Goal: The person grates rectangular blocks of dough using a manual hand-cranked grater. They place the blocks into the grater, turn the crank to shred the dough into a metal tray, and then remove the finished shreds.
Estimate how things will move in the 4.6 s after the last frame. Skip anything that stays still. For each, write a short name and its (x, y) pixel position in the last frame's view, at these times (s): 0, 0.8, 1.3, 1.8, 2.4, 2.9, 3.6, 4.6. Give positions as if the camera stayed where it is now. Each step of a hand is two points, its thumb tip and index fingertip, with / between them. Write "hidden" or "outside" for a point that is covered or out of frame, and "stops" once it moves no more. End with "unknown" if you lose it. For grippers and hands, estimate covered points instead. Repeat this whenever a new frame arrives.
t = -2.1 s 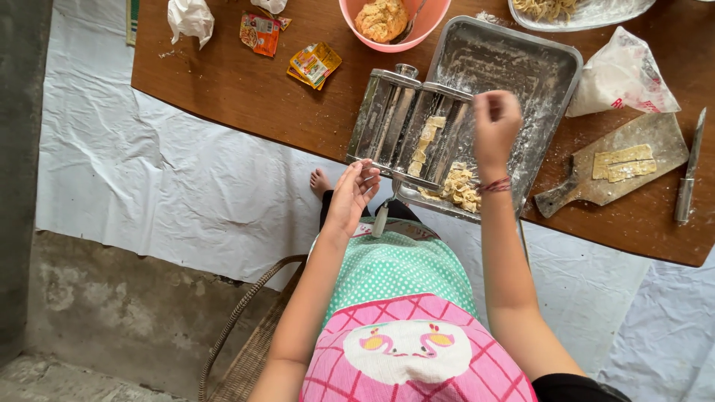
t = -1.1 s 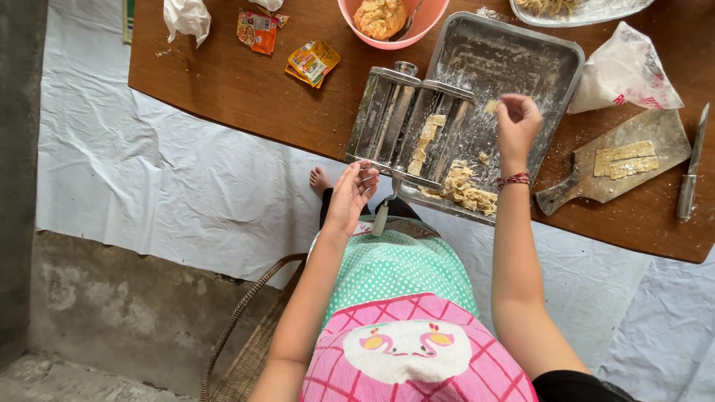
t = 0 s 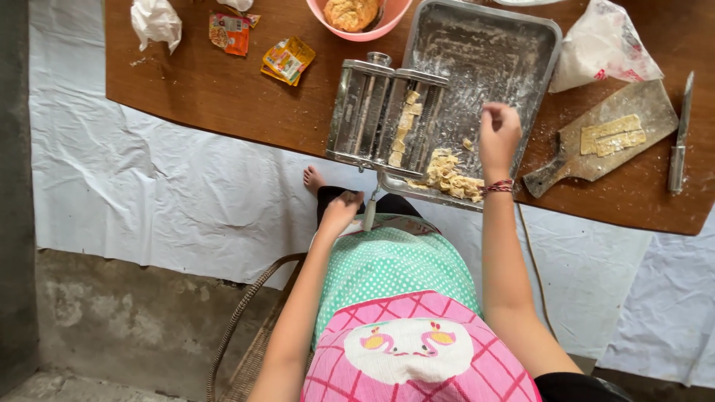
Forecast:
metal crank with white handle: (371, 208) (325, 205) (406, 218) (325, 206) (366, 203) stops
pile of dough shreds: (449, 176) (449, 176) (449, 176) (449, 176) (449, 176) (456, 178) (462, 164) (446, 157)
left hand: (364, 192)/(359, 204) (321, 219)/(323, 232) (420, 235)/(417, 236) (324, 231)/(324, 233) (385, 213)/(372, 200) (341, 220)/(337, 220) (391, 218)/(382, 235) (418, 183)/(415, 160)
right hand: (485, 112)/(482, 107) (490, 147)/(500, 136) (495, 178)/(524, 163) (496, 178)/(510, 165) (429, 165)/(441, 136) (390, 166)/(396, 158) (445, 175)/(468, 161) (438, 193)/(458, 171)

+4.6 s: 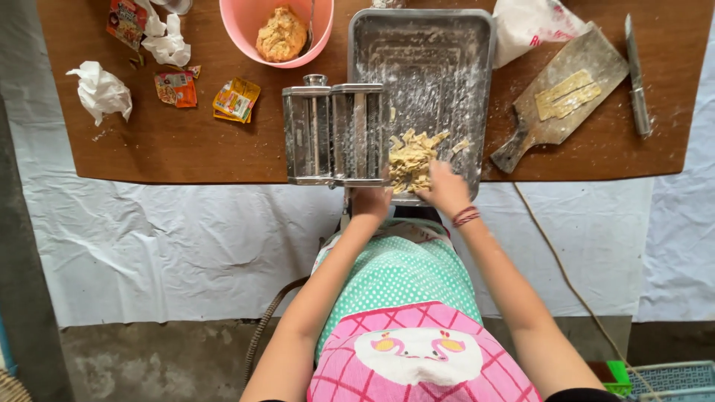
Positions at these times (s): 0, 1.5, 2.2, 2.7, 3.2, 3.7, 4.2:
pile of dough shreds: (413, 159) (446, 99) (446, 99) (457, 82) (459, 84) (447, 103) (439, 89)
left hand: (392, 190)/(384, 169) (412, 142)/(395, 132) (411, 125)/(413, 120) (470, 85)/(457, 67) (470, 99)/(459, 74) (456, 161)/(451, 185) (485, 89)/(467, 93)
right hand: (415, 195)/(429, 169) (481, 161)/(472, 161) (477, 157)/(469, 158) (469, 163)/(461, 166) (469, 159)/(461, 162) (465, 159)/(458, 160) (480, 147)/(471, 150)

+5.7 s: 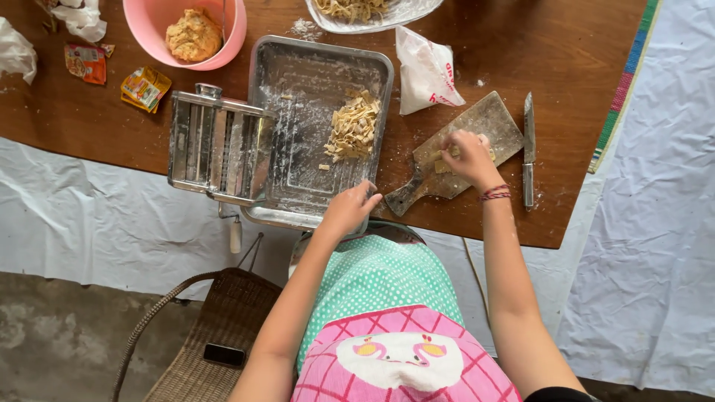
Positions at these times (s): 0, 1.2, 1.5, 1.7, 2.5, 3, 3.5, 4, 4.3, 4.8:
small flat dough piece: (444, 163) (226, 118) stops
small flat dough piece: hidden (434, 167) (434, 167) (435, 165) (438, 165) (441, 169) (331, 178) (216, 139) (221, 129) (227, 131)
left hand: (380, 199)/(374, 194) (227, 122)/(228, 114) (227, 122)/(228, 118) (225, 118)/(227, 116) (267, 154)/(275, 156) (305, 162)/(312, 162) (338, 185)/(340, 181) (215, 138)/(215, 135) (219, 134)/(219, 132) (226, 135)/(225, 132)
right hand: (443, 156)/(443, 151) (435, 163)/(429, 157) (446, 179)/(446, 165) (435, 169)/(439, 159) (440, 170)/(445, 162) (435, 176)/(439, 170) (335, 186)/(336, 176) (333, 178)/(333, 170) (367, 167)/(370, 158) (407, 161)/(407, 156)

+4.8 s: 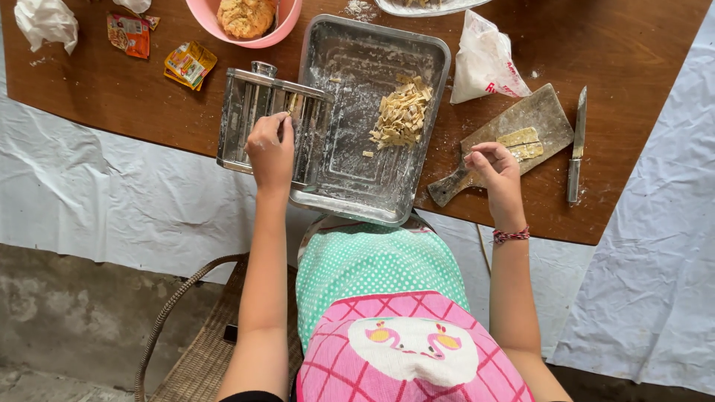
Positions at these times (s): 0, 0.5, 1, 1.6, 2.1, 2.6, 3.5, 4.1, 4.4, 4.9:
small flat dough piece: (534, 148) (534, 148) (532, 155) (528, 157) (523, 160) (411, 163) (285, 133) stops
small flat dough piece: (521, 153) (521, 153) (521, 153) (521, 153) (521, 153) (521, 153) (521, 153) (510, 157) (508, 158) (504, 159)
left hand: (288, 119)/(288, 116) (297, 121)/(295, 113) (399, 154)/(403, 153) (408, 163)/(410, 163) (410, 169)/(413, 169) (408, 166)/(406, 161) (288, 134)/(288, 131) (285, 128)/(275, 112) (344, 131)/(347, 122) (390, 148)/(396, 140)
right hand: (474, 154)/(473, 149) (522, 166)/(530, 158) (516, 155)/(532, 150) (513, 166)/(518, 153) (511, 166)/(514, 157) (406, 163)/(408, 147) (472, 152)/(466, 149) (495, 168)/(515, 151) (502, 158)/(525, 149) (495, 156)/(511, 145)

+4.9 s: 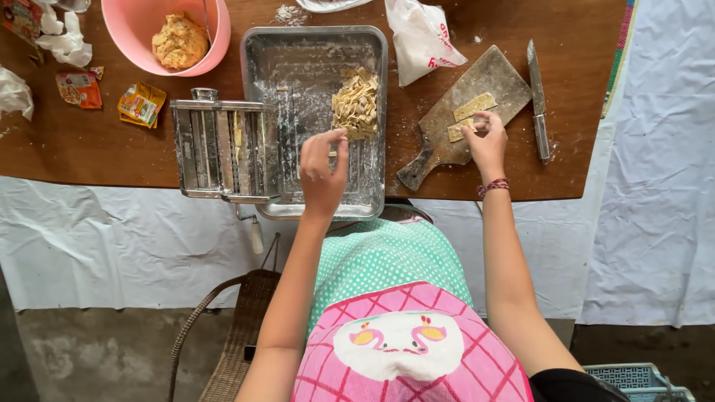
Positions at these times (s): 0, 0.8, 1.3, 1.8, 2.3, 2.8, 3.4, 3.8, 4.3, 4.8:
metal crank with white handle: (255, 227) (255, 227) (255, 227) (255, 227) (255, 227) (255, 227) (255, 227) (255, 227) (255, 227) (249, 212)
small flat dough piece: (470, 128) (248, 166) (246, 165) (239, 166) (235, 164) (235, 165) stops
small flat dough piece: (455, 133) (455, 133) (455, 133) (457, 132) (461, 131) (459, 133) (373, 149) (322, 190) (301, 206) (254, 202)
left hand: (342, 142)/(345, 134) (257, 163)/(254, 161) (245, 165)/(244, 164) (217, 163)/(220, 158) (227, 163)/(231, 161) (228, 170)/(238, 168) (319, 169)/(321, 169) (310, 189)/(312, 183) (302, 213)/(290, 198) (233, 218)/(233, 210)
right hand: (462, 128)/(475, 114) (344, 154)/(340, 148) (378, 121)/(371, 122) (452, 127)/(461, 111) (450, 134)/(465, 125) (450, 135)/(459, 129) (375, 147)/(374, 138) (315, 189)/(313, 181) (299, 216)/(297, 199) (247, 198)/(248, 192)

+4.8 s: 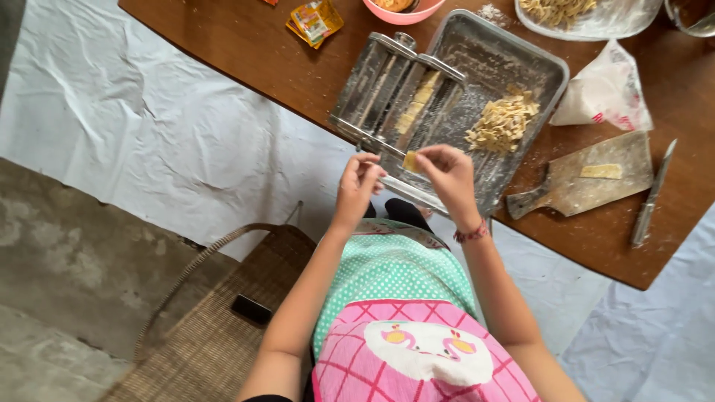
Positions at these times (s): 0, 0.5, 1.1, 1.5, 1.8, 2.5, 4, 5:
metal crank with white handle: (355, 170) (359, 188) (333, 181) (343, 184) (349, 186) (334, 188) (350, 173) (399, 221)
small flat dough piece: (412, 162) (397, 138) (401, 137) (398, 141) (398, 141) (398, 141) (398, 141) hidden
left hand: (376, 167)/(376, 160) (369, 195)/(362, 205) (333, 189)/(329, 184) (342, 196)/(340, 187) (347, 199)/(341, 187) (328, 193)/(328, 200) (347, 174)/(350, 188) (407, 227)/(403, 238)
right hand: (413, 155)/(415, 150) (396, 132)/(399, 131) (403, 138)/(403, 131) (426, 159)/(423, 172) (405, 167)/(400, 175) (361, 176)/(357, 189) (371, 168)/(367, 166) (410, 202)/(411, 193)

